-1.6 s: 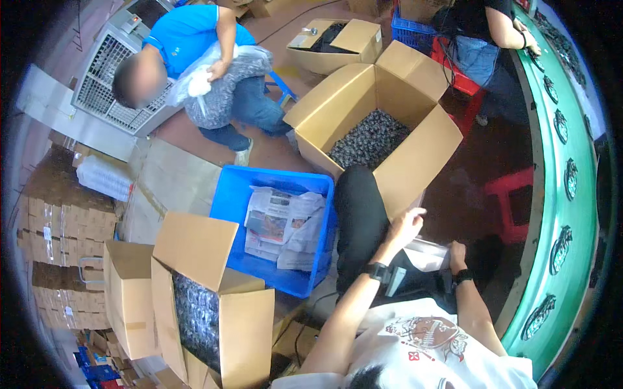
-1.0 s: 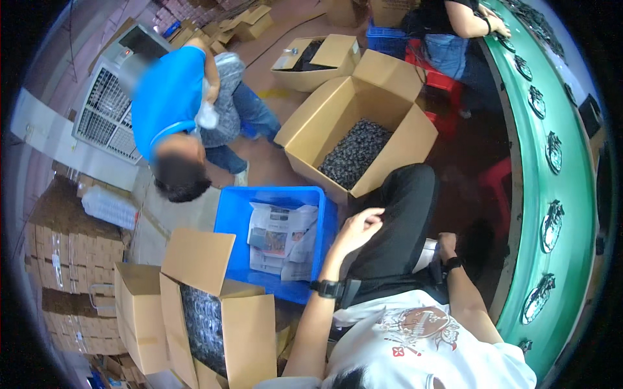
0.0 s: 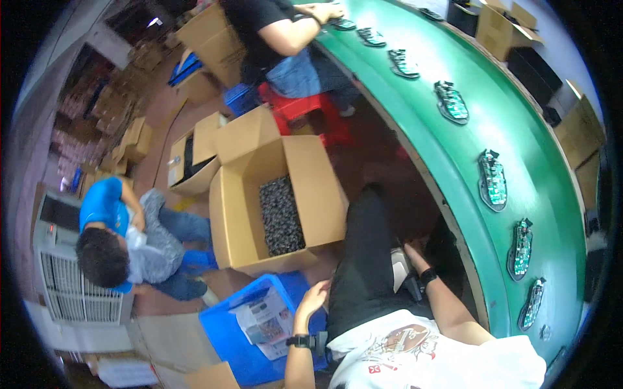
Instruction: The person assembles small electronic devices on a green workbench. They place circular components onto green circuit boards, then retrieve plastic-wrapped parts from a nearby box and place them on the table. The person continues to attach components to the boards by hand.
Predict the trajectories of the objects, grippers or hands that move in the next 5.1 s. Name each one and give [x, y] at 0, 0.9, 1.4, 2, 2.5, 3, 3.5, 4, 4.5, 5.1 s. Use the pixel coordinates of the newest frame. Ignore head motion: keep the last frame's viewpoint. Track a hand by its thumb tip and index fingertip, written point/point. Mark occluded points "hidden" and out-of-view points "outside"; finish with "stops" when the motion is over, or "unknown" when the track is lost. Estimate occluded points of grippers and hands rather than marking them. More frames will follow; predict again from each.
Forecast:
mouse base with green circuit board: [531, 303] [531, 303] [531, 303] [531, 303] [531, 303] [531, 303] [531, 303] [531, 303] [550, 276] [562, 271]
mouse base with green circuit board: [521, 249] [521, 249] [521, 249] [521, 249] [521, 249] [521, 249] [521, 249] [521, 249] [520, 212] [529, 187]
beige plastic stool: [399, 267] [368, 272] [353, 274] [368, 263] [386, 250] [368, 256] hidden hidden hidden hidden
left hand: [327, 291]/[328, 281] [343, 317]/[345, 320] [342, 280]/[344, 270] [350, 276]/[349, 267] [361, 266]/[366, 259] [279, 255]/[263, 251] [325, 236]/[325, 227] [486, 260]/[516, 247] [500, 239]/[515, 234] [522, 275]/[551, 271]
right hand: [406, 241]/[401, 244] [434, 249]/[433, 249] [448, 242]/[447, 238] [441, 225]/[445, 213] [467, 296]/[468, 280] [513, 318]/[514, 308] [504, 326]/[504, 312] [507, 359]/[524, 347] [516, 292]/[532, 276] [539, 340]/[544, 344]

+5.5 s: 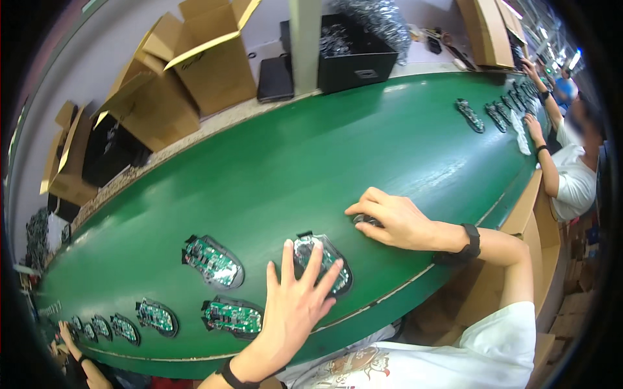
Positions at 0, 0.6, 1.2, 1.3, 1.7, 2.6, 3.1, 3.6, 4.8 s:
mouse base with green circuit board: [322, 265] [306, 282] [303, 281] [303, 280] [305, 276] [311, 268] [310, 271] [311, 269] [321, 264]
black scroll wheel: [364, 220] [314, 242] [298, 268] [300, 266] [301, 264] [300, 271] [293, 276] [296, 275] [301, 268]
left hand: [326, 300]/[338, 262] [307, 314]/[317, 282] [318, 315]/[322, 282] [316, 311]/[322, 279] [315, 305]/[323, 278] [314, 308]/[324, 276] [299, 315]/[318, 287] [307, 314]/[324, 285] [295, 336]/[306, 295]
right hand: [362, 226]/[353, 212] [329, 250]/[314, 235] [324, 276]/[303, 260] [329, 276]/[303, 259] [333, 278]/[304, 255] [359, 269]/[338, 257] [345, 289]/[344, 281] [347, 288]/[343, 279] [360, 290]/[345, 274]

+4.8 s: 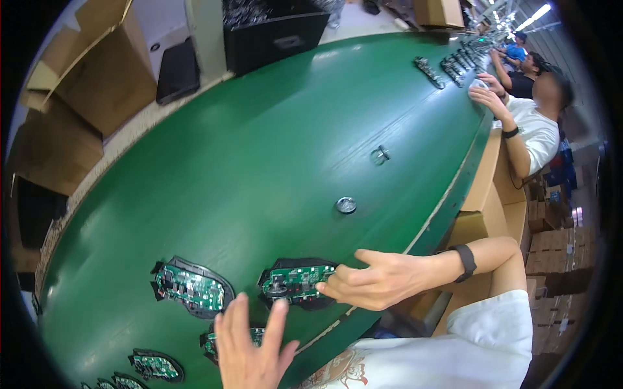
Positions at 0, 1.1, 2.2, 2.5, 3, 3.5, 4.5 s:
mouse base with green circuit board: [300, 283] [362, 85] stops
mouse base with green circuit board: [234, 342] [256, 327] [265, 329] [243, 322] [253, 328] [252, 341] [258, 329]
black scroll wheel: [277, 289] [340, 76] hidden hidden hidden hidden hidden
black scroll wheel: [380, 155] [384, 150] [362, 140] [351, 135] [231, 325] stops
left hand: [289, 345]/[289, 308] [278, 343]/[258, 319] [297, 346]/[277, 321] [268, 352]/[261, 330] [277, 363]/[261, 340] [257, 359]/[257, 339] [272, 353]/[261, 334]
right hand: [343, 289]/[323, 278] [383, 166]/[373, 140] [421, 68]/[424, 57] [356, 153]/[333, 106] [255, 329]/[210, 314] [259, 334]/[205, 327] [265, 331]/[225, 315]

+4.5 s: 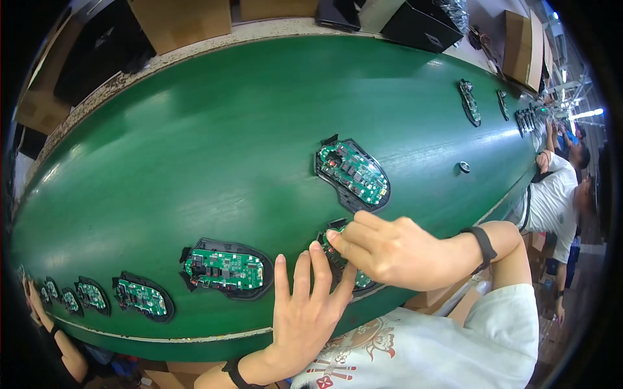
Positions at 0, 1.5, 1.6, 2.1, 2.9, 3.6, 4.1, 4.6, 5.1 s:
mouse base with green circuit board: [352, 173] [352, 173] [352, 173] [352, 173] [352, 173] [324, 164] [355, 239] [361, 244] [362, 246]
mouse base with green circuit board: [349, 257] [341, 259] [341, 259] [341, 260] [345, 259] [430, 153] [452, 89] stops
black scroll wheel: [336, 240] [330, 258] [330, 258] [331, 257] [334, 254] [418, 138] [432, 73] hidden hidden
black scroll wheel: [463, 167] [463, 167] [463, 167] [463, 167] [463, 167] [463, 167] [472, 114] [456, 110] [375, 218]
left hand: [339, 291]/[346, 263] [318, 298]/[338, 272] [318, 297]/[338, 271] [319, 295]/[338, 272] [321, 298]/[338, 265] [302, 206]/[314, 165] [315, 277]/[336, 244] [331, 278]/[357, 241] [329, 273]/[354, 244]
right hand: [363, 257]/[337, 228] [364, 278]/[365, 270] [363, 278]/[365, 270] [368, 279]/[371, 268] [355, 294]/[356, 268] [413, 178]/[424, 161] [463, 120]/[460, 101] [458, 115]/[457, 104] [381, 221]/[371, 214]

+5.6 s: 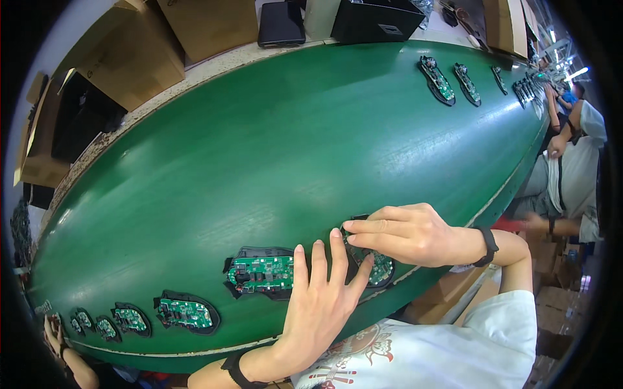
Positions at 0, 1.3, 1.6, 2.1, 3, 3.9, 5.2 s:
mouse base with green circuit board: [370, 253] [369, 241] [370, 239] [385, 249] [389, 229] [379, 219] [391, 208]
black scroll wheel: [352, 235] [363, 227] hidden hidden [390, 217] [367, 218] [376, 206]
left hand: [342, 282]/[367, 253] [343, 279]/[366, 251] [346, 279]/[362, 255] [356, 278]/[375, 250] [357, 278]/[380, 246] [343, 273]/[375, 245] [346, 264]/[381, 236]
right hand: [376, 247]/[355, 233] [383, 251]/[381, 239] [379, 252]/[377, 240] [382, 237]/[379, 225] [397, 250]/[384, 219] [394, 253]/[403, 243] [404, 242]/[410, 233]

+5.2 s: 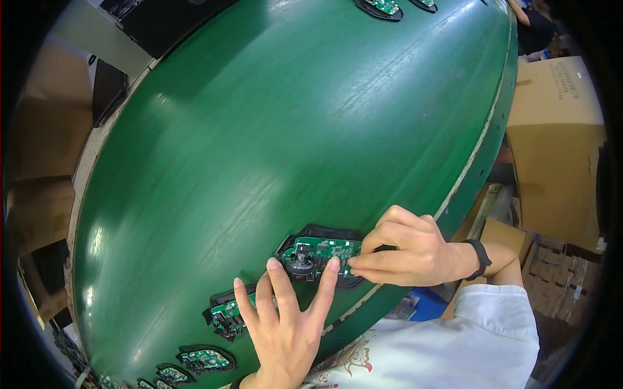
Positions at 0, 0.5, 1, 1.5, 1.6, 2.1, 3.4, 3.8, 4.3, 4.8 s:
mouse base with green circuit board: [319, 256] [322, 263] [333, 116] hidden hidden hidden hidden hidden hidden hidden
mouse base with green circuit board: [234, 312] [234, 312] [255, 282] [267, 270] [281, 268] [242, 275] [252, 261] [254, 259] [259, 258] [265, 287]
black scroll wheel: [299, 264] [303, 262] [304, 100] hidden hidden hidden hidden hidden hidden hidden
handful of scroll wheels: hidden hidden hidden hidden hidden hidden outside outside [148, 210] [154, 280]
left hand: [306, 295]/[330, 263] [303, 304]/[330, 263] [291, 324]/[268, 293] [285, 298]/[270, 275] [281, 294]/[275, 270] [225, 303]/[223, 279] [281, 292]/[274, 271] [291, 281]/[269, 256] [288, 282]/[281, 257] [269, 327]/[253, 307]
right hand: [358, 265]/[360, 258] [367, 269]/[364, 261] [352, 166]/[349, 139] unknown

